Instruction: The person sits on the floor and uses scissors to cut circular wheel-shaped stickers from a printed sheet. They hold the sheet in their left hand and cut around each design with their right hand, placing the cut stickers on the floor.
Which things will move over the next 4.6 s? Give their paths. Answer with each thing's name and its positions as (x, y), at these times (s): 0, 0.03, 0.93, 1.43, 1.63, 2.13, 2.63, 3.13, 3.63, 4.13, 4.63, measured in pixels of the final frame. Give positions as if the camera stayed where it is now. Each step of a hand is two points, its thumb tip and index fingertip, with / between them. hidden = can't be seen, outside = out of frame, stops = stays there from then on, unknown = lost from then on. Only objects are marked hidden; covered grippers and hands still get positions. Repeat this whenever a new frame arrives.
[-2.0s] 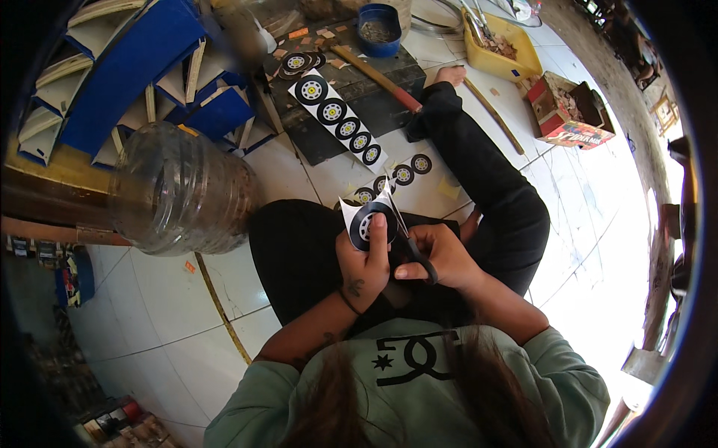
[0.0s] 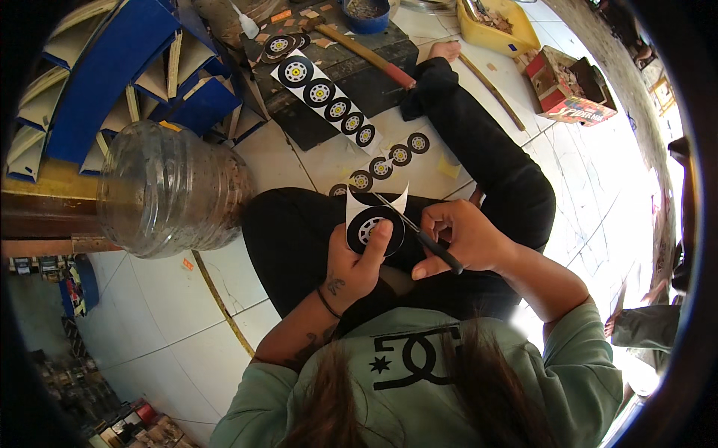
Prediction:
black-handled scissors: (422, 235) (422, 236) (430, 232) (450, 172) (430, 188) (431, 220) (410, 240) stops
single round wheel sticker: (375, 232) (375, 232) (376, 234) (393, 242) (394, 241) (367, 216) (372, 225) (371, 227) stops
left hand: (387, 223)/(390, 239) (386, 223)/(390, 239) (391, 228)/(390, 240) (409, 246)/(402, 254) (404, 236)/(397, 240) (376, 204)/(382, 223) (380, 212)/(384, 225) (378, 214)/(383, 229) (380, 214)/(386, 230) stops
right hand: (414, 278)/(437, 246) (414, 278)/(437, 246) (426, 274)/(455, 240) (433, 229)/(430, 207) (410, 222)/(412, 205) (409, 250)/(420, 231) (400, 280)/(414, 258) (397, 281)/(411, 258) (400, 280)/(416, 259) (399, 280)/(417, 258) (405, 279)/(425, 253)

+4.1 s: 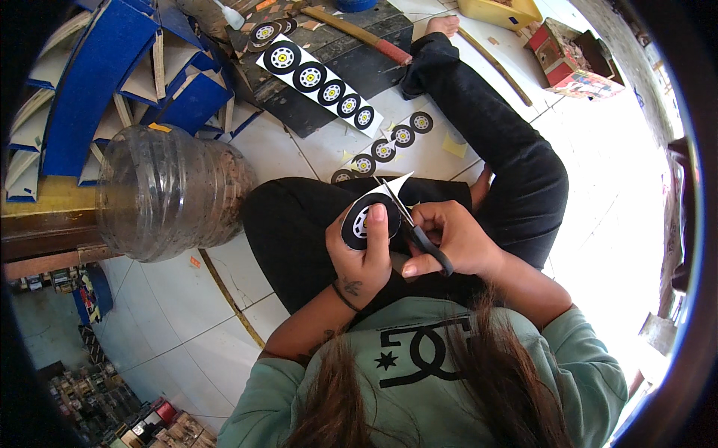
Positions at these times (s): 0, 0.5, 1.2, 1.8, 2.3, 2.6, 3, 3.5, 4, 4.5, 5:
black-handled scissors: (415, 230) (418, 226) (427, 225) (433, 227) (439, 225) (444, 224) (450, 194) (461, 164) (461, 157) (479, 125) (468, 160)
single round wheel sticker: (370, 221) (373, 221) (376, 228) (382, 235) (387, 237) (387, 234) (378, 219) (246, 39) (260, 30) stops
white strip of wheel stickers: (320, 85) (320, 85) (320, 85) (320, 85) (320, 85) (320, 85) (320, 85) (320, 85) (317, 84) (401, 171) (393, 197)
left hand: (377, 205)/(385, 220) (383, 206)/(387, 219) (389, 215)/(392, 231) (397, 224)/(399, 235) (403, 226)/(402, 239) (403, 226)/(403, 239) (387, 209)/(392, 227) (255, 43)/(244, 35) (287, 77)/(261, 67) (394, 123)/(386, 116) (396, 172)/(397, 167)
right hand: (402, 273)/(423, 247) (409, 271)/(431, 242) (423, 274)/(452, 238) (434, 276)/(463, 234) (444, 273)/(470, 229) (448, 271)/(478, 228) (446, 234)/(470, 203) (446, 178)/(466, 164) (445, 170)/(464, 156) (422, 161)/(442, 126) (418, 209)/(433, 183)

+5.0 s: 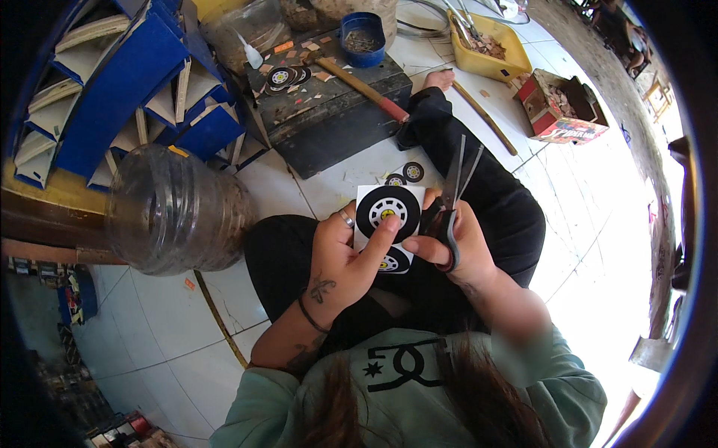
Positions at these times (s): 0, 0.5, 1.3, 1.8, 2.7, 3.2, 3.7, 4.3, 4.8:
black-handled scissors: (449, 208) (414, 243) (413, 244) (415, 241) (421, 242) (423, 244) (430, 242) (443, 169) (470, 176)
white strip of wheel stickers: (386, 237) (369, 250) (370, 255) (369, 262) (366, 273) (365, 279) (362, 281) (365, 262) (341, 212)
left hand: (390, 217)/(391, 213) (372, 224)/(374, 220) (374, 230)/(373, 218) (376, 235)/(375, 221) (373, 244)/(378, 233) (377, 251)/(381, 242) (376, 251)/(379, 244) (400, 223)/(378, 202) (409, 212)/(406, 197)
right hand: (406, 247)/(419, 227) (402, 291)/(413, 259) (396, 292)/(414, 260) (398, 292)/(416, 259) (410, 295)/(435, 261) (416, 296)/(442, 258) (426, 293)/(455, 254) (419, 214)/(413, 185) (417, 204)/(429, 186)

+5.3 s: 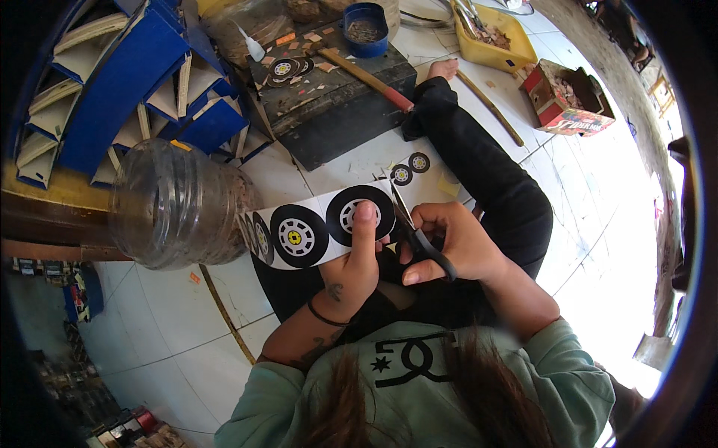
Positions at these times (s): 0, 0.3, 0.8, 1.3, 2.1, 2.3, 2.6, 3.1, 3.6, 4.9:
black-handled scissors: (413, 233) (412, 234) (415, 234) (420, 236) (428, 237) (430, 237) (430, 237) (433, 236) (445, 163) (411, 239)
white strip of wheel stickers: (303, 234) (306, 236) (306, 240) (306, 241) (307, 237) (309, 235) (309, 233) (307, 223) (388, 181) (345, 169)
left hand: (364, 204)/(373, 208) (368, 207)/(376, 210) (374, 212)/(381, 214) (378, 220)/(381, 214) (388, 228)/(387, 228) (390, 231)/(388, 229) (389, 232)/(385, 227) (386, 233)/(382, 219) (404, 234)/(402, 212) (364, 214)/(369, 212)
right hand: (403, 281)/(415, 249) (399, 283)/(414, 251) (400, 283)/(420, 256) (406, 286)/(430, 257) (422, 287)/(448, 251) (426, 286)/(451, 252) (427, 287)/(453, 252) (430, 283)/(460, 250) (415, 207)/(413, 188) (398, 285)/(413, 257)

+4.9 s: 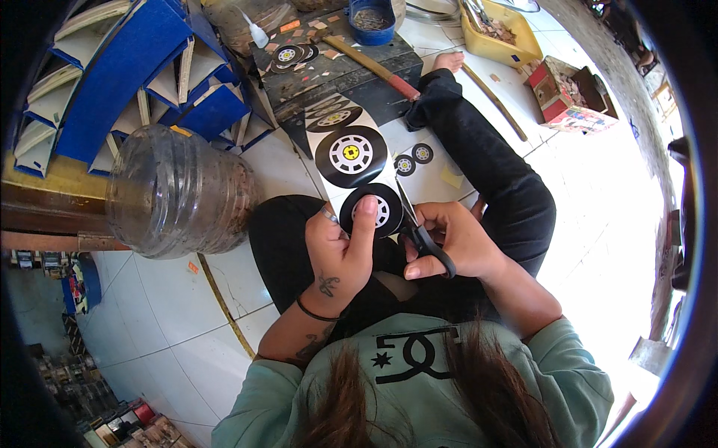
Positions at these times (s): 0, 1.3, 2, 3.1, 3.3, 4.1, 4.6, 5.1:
black-handled scissors: (416, 228) (419, 228) (427, 228) (435, 223) (437, 225) (439, 227) (441, 226) (433, 215)
white strip of wheel stickers: (351, 153) (360, 158) (375, 162) (389, 170) (395, 173) (405, 183) (413, 187) (416, 174)
left hand: (370, 201)/(375, 199) (380, 208)/(379, 207) (385, 212)/(383, 208) (392, 220)/(393, 221) (393, 224)/(394, 222) (399, 235)/(400, 234) (403, 236)/(403, 233) (350, 188)/(378, 197)
right hand: (402, 276)/(418, 248) (402, 277)/(427, 249) (414, 277)/(441, 246) (433, 275)/(460, 236) (437, 274)/(464, 235) (441, 276)/(464, 230) (445, 275)/(466, 231) (425, 260)/(450, 233)

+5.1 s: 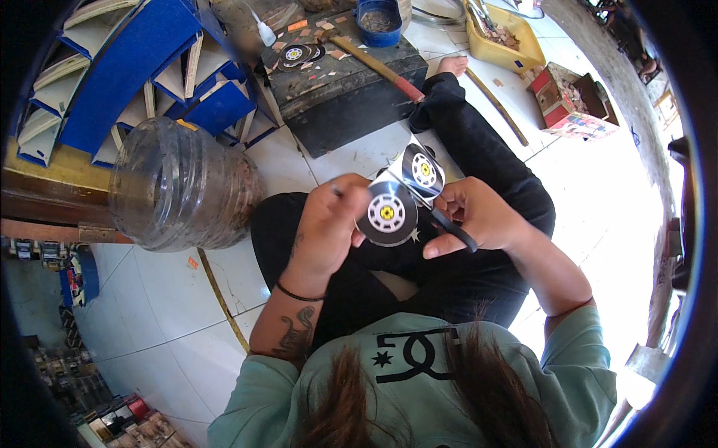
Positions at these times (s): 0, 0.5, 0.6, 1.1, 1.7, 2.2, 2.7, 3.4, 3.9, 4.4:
black-handled scissors: (435, 214) (410, 223) (412, 222) (409, 224) (410, 224) (414, 225) (415, 227) stops
white strip of wheel stickers: (420, 172) (391, 178) (392, 179) (409, 187) (408, 188) (412, 183) (413, 185) (408, 189) (406, 191) (399, 196)
left hand: (355, 184)/(382, 194) (374, 186)/(370, 196) (378, 190)/(374, 201) (383, 201)/(380, 212) (385, 204)/(382, 215) (387, 208)/(384, 221) (388, 214)/(386, 225) (390, 227)/(387, 219) (387, 230)/(380, 218) (388, 223)/(390, 228)
right hand: (427, 257)/(451, 232) (403, 258)/(420, 246) (404, 257)/(423, 247) (397, 261)/(413, 245) (399, 264)/(423, 247) (401, 267)/(429, 247) (404, 271)/(434, 244) (413, 276)/(439, 245) stops

